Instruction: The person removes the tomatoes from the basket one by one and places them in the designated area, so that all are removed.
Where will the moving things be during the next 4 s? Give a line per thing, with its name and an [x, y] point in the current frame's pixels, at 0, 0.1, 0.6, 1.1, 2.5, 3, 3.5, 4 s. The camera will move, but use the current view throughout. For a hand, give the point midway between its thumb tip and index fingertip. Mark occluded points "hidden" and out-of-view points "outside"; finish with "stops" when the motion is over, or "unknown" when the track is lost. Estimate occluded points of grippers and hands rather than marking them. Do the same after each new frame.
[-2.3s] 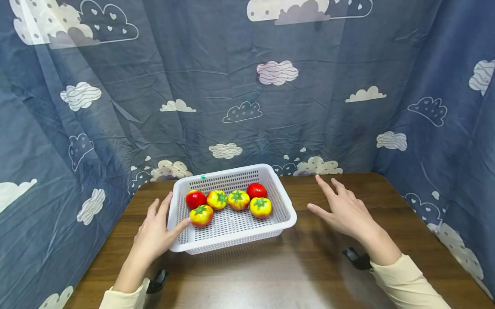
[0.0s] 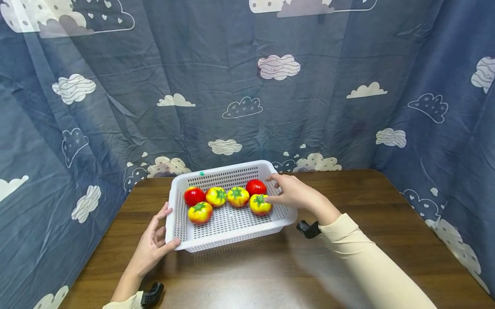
right hand: [272, 190] [270, 191] [266, 195] [263, 198] [260, 206] [260, 203] [261, 199] [262, 195]

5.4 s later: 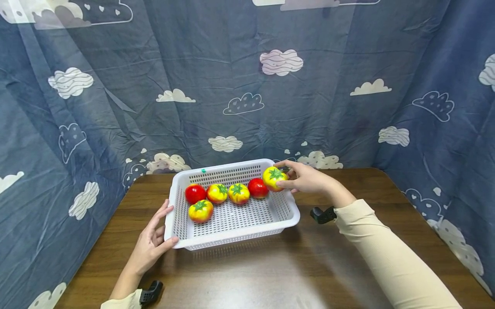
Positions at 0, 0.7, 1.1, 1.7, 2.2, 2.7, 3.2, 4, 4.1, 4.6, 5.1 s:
yellow-red tomato: [275, 179] [291, 174] [302, 178] [311, 187] [310, 190] stops
right hand: [282, 176] [297, 171] [307, 175] [318, 183] [316, 186] [315, 185] [315, 185] [315, 185] [315, 186] [318, 181] [312, 167]

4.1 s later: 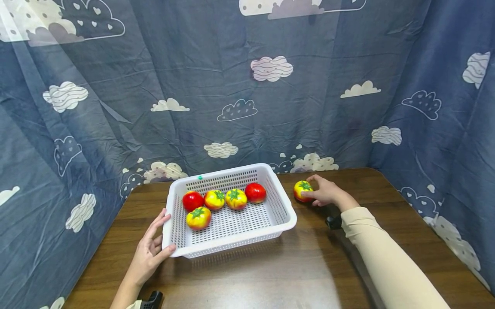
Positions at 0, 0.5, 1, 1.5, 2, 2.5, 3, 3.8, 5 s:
right hand: [311, 188] [314, 182] [307, 169] [293, 167] [280, 168] [269, 171] [257, 178] [247, 190] [242, 196]

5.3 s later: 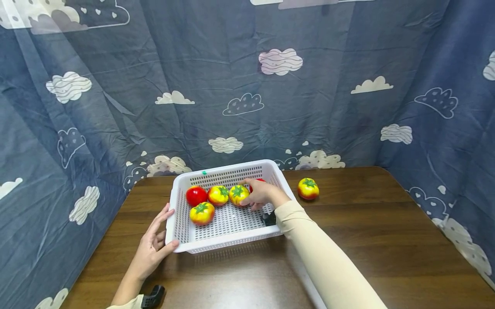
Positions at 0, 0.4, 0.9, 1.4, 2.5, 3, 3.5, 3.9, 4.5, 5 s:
yellow-red tomato: [240, 196] [239, 198] [239, 199] [239, 202] [239, 196] [244, 186] [250, 183] [254, 183] [262, 182] [269, 179]
right hand: [247, 194] [246, 196] [246, 197] [246, 199] [247, 194] [251, 185] [259, 182] [263, 182] [271, 180] [278, 178]

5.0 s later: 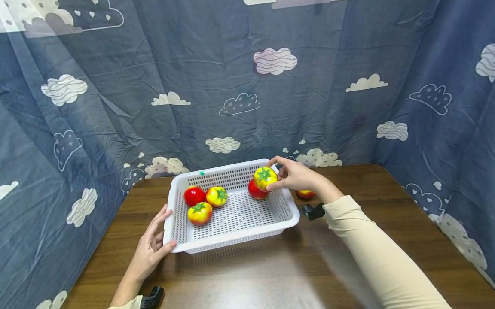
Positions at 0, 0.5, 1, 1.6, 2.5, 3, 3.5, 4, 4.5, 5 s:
yellow-red tomato: [265, 179] [272, 178] [278, 175] [284, 174] [296, 171] [304, 171] [309, 173] [313, 174] [316, 177] [317, 177]
right hand: [274, 177] [282, 176] [286, 174] [293, 173] [306, 171] [312, 170] [317, 172] [322, 173] [325, 174] [327, 175]

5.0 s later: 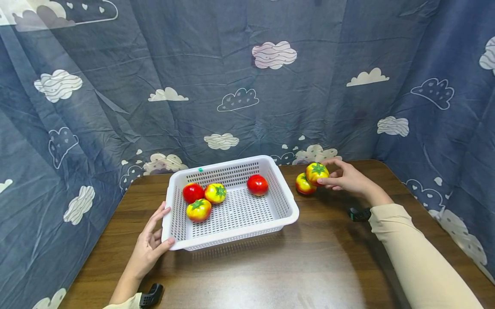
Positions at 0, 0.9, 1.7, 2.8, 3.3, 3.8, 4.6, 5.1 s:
yellow-red tomato: [317, 173] [321, 174] [329, 179] [328, 185] stops
right hand: [327, 171] [330, 171] [339, 177] [335, 181] [334, 180] [337, 180] [340, 171] [328, 161]

